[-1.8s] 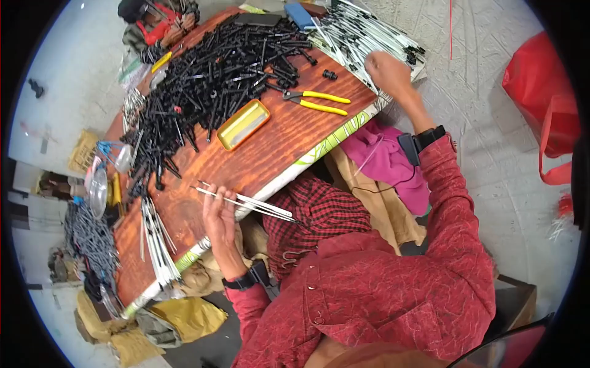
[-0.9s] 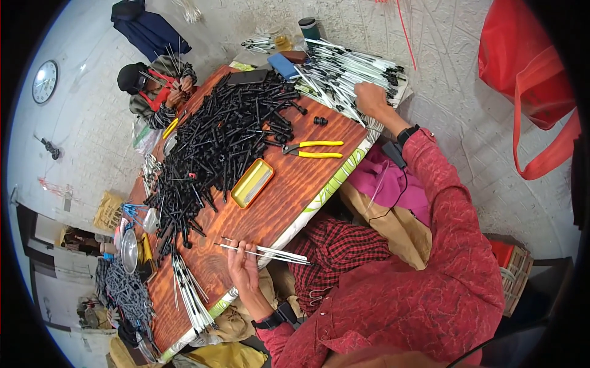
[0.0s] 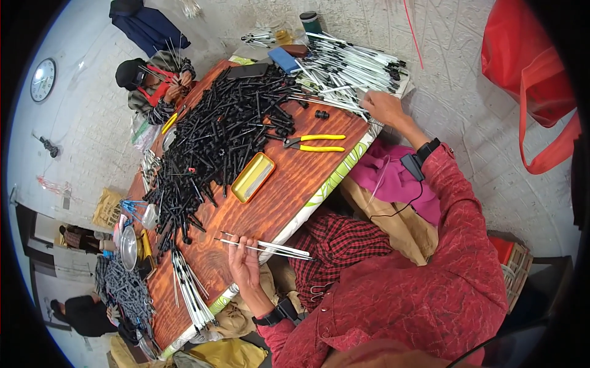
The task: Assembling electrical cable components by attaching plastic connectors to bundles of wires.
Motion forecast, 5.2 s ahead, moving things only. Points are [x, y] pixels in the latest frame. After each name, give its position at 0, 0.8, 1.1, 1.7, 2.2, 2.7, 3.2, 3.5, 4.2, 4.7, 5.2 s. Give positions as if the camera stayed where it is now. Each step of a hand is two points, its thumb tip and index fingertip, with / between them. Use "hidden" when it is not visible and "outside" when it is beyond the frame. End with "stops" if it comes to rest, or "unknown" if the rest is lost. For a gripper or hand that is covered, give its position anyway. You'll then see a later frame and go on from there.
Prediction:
bundle of white rods with black tips: [265, 247] [266, 244] [269, 242] [263, 227] [262, 237] [263, 236] [266, 236] [261, 233] [266, 246] [264, 244] [263, 235]
hinged white rod with black joints: [332, 103] [330, 109] [311, 134] [260, 191] [258, 216] [260, 216] [265, 223] [271, 223] hidden hidden hidden
hinged white rod with black joints: hidden hidden [298, 130] [298, 130] [298, 130] [298, 130] [298, 130] [298, 130] [316, 110] [299, 96] [254, 217]
left hand: [241, 245]/[237, 236] [241, 242]/[237, 233] [245, 240]/[242, 230] [241, 223]/[237, 215] [234, 229]/[231, 222] [237, 222]/[233, 219] [239, 228]/[232, 221] [229, 232]/[227, 218] [231, 236]/[233, 227] [235, 235]/[236, 225] [231, 223]/[232, 210]
right hand: [364, 98]/[370, 97] [355, 104]/[359, 107] [350, 113]/[350, 122] [308, 189]/[310, 189] [306, 216]/[309, 216] [307, 226]/[310, 222] [307, 237]/[308, 227] [307, 238]/[308, 234] [347, 120]/[351, 116] [338, 116]/[338, 116] [307, 211]/[311, 210]

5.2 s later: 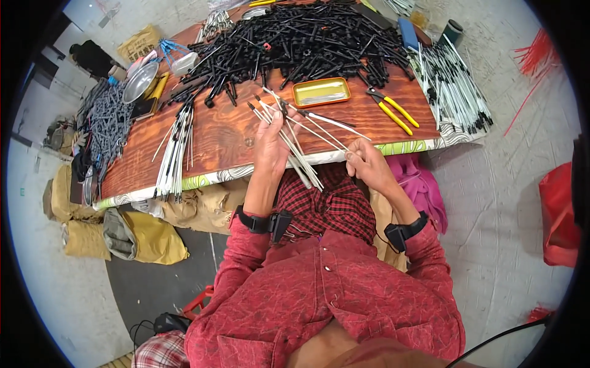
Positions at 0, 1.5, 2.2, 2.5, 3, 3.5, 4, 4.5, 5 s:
bundle of white rods with black tips: [291, 147] [279, 157] [272, 159] [273, 162] [306, 148] [300, 147] [281, 152] stops
hinged white rod with black joints: [312, 123] [297, 145] [291, 145] [293, 147] hidden hidden hidden hidden hidden
hinged white rod with black joints: hidden hidden [429, 82] [403, 83] [325, 113] [314, 133] hidden hidden hidden
left hand: [272, 116]/[279, 105] [269, 126]/[270, 117] [262, 127]/[263, 117] [264, 129]/[265, 117] [288, 118]/[289, 107] [283, 119]/[288, 107] [280, 126]/[280, 113] [271, 127]/[271, 113] [271, 126]/[272, 113]
right hand: [346, 156]/[348, 157] [432, 113]/[439, 118] [442, 105]/[447, 104] [423, 103]/[424, 103] [349, 137]/[354, 137] [331, 158]/[334, 163] [371, 131]/[374, 130] [445, 109]/[448, 106] [436, 99]/[437, 102]

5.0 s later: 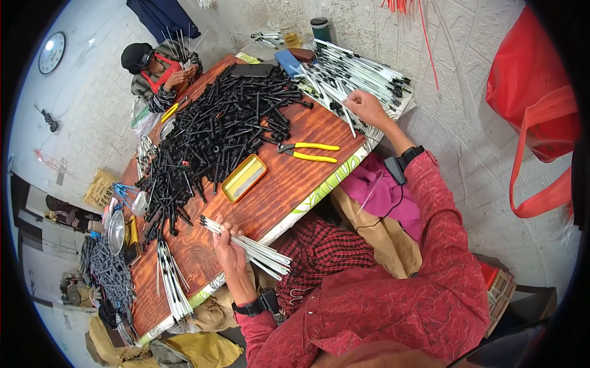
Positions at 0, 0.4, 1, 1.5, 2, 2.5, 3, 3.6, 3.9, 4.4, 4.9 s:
hinged white rod with black joints: [324, 90] [292, 125] [284, 159] [284, 159] [284, 159] [284, 159] [284, 159] [284, 159] [284, 159] [281, 158] [281, 154]
hinged white rod with black joints: hidden hidden hidden hidden [323, 96] [273, 158] [246, 209] [251, 218] [262, 232] [249, 238] [253, 236]
right hand: [346, 105]/[350, 105] [319, 136]/[328, 130] [353, 140]/[358, 134] [340, 150]/[345, 149] [346, 120]/[347, 116] [313, 187]/[309, 183] [300, 227]/[296, 221] [301, 236]/[300, 237] [305, 251]/[306, 254] [310, 160]/[310, 149] [309, 152]/[312, 144]

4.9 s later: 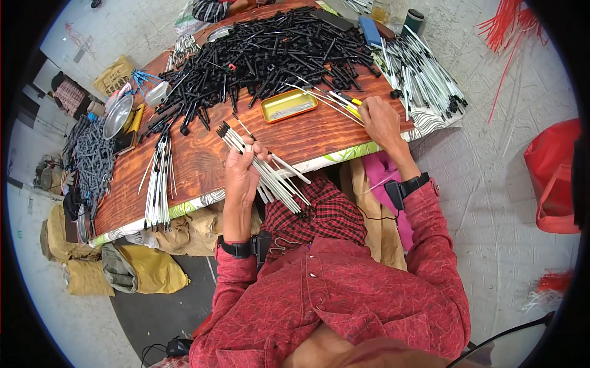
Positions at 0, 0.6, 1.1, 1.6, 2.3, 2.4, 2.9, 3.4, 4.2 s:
bundle of white rods with black tips: [263, 169] [266, 170] [270, 160] [258, 163] [261, 173] [256, 174] [244, 169] stops
hinged white rod with black joints: [332, 100] [350, 64] [290, 134] [283, 141] [285, 145] [286, 146] [280, 153] [279, 159] [274, 158]
left hand: [249, 146]/[250, 139] [254, 145]/[253, 140] [251, 136]/[254, 126] [237, 139]/[241, 129] [246, 150]/[248, 141] [234, 147]/[237, 139] [233, 147]/[238, 138] [228, 145]/[238, 143] [236, 145]/[237, 143]
right hand: [359, 111]/[366, 105] [365, 92]/[369, 91] [317, 153]/[324, 150] [306, 162]/[317, 161] [311, 166]/[323, 165] [309, 165]/[321, 163] [304, 177]/[316, 175] [300, 181]/[312, 179] [294, 181]/[307, 181]

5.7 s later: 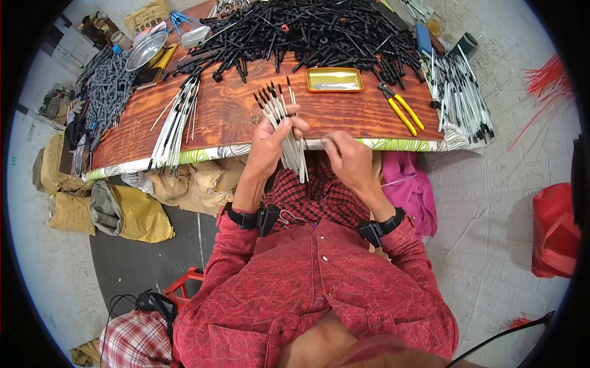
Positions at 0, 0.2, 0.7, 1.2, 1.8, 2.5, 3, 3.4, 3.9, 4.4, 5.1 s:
bundle of white rods with black tips: [286, 133] [299, 144] [288, 165] [296, 172] [297, 168] [293, 160] [289, 160] [290, 159] [291, 156] [291, 160] [291, 162]
large pile of white rods with black joints: [457, 96] [457, 96] [457, 96] [457, 96] [457, 96] [457, 96] [457, 96] [453, 92] [449, 86] [451, 94] [451, 92]
left hand: [290, 119]/[299, 110] [301, 138]/[313, 130] [293, 154]/[302, 148] [303, 160]/[311, 158] [301, 158]/[308, 162] [291, 139]/[298, 141] stops
right hand: [320, 148]/[326, 141] [310, 156]/[311, 125] [304, 182]/[304, 165] [299, 151]/[290, 136] [319, 127]/[317, 119] [446, 114]/[446, 117] [477, 108]/[477, 109] [478, 100]/[485, 104] [458, 100]/[464, 95] [428, 109]/[429, 99] [455, 101]/[461, 99]

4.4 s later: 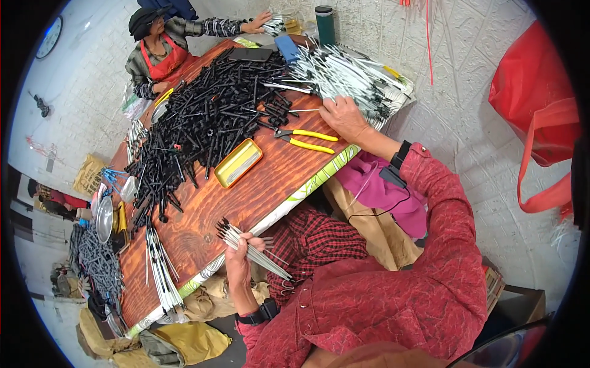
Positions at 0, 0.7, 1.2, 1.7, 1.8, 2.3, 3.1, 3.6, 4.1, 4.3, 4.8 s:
hinged white rod with black joints: hidden hidden hidden hidden hidden hidden hidden [274, 184] [261, 227] [257, 233] [244, 236]
right hand: [332, 113]/[326, 104] [350, 81]/[354, 74] [342, 105]/[335, 103] [353, 89]/[346, 82] [357, 85]/[349, 79] [358, 72]/[352, 68] [374, 72]/[370, 72] [331, 168]/[322, 148] [302, 213]/[291, 176] [301, 225]/[283, 211] [285, 231]/[290, 249]

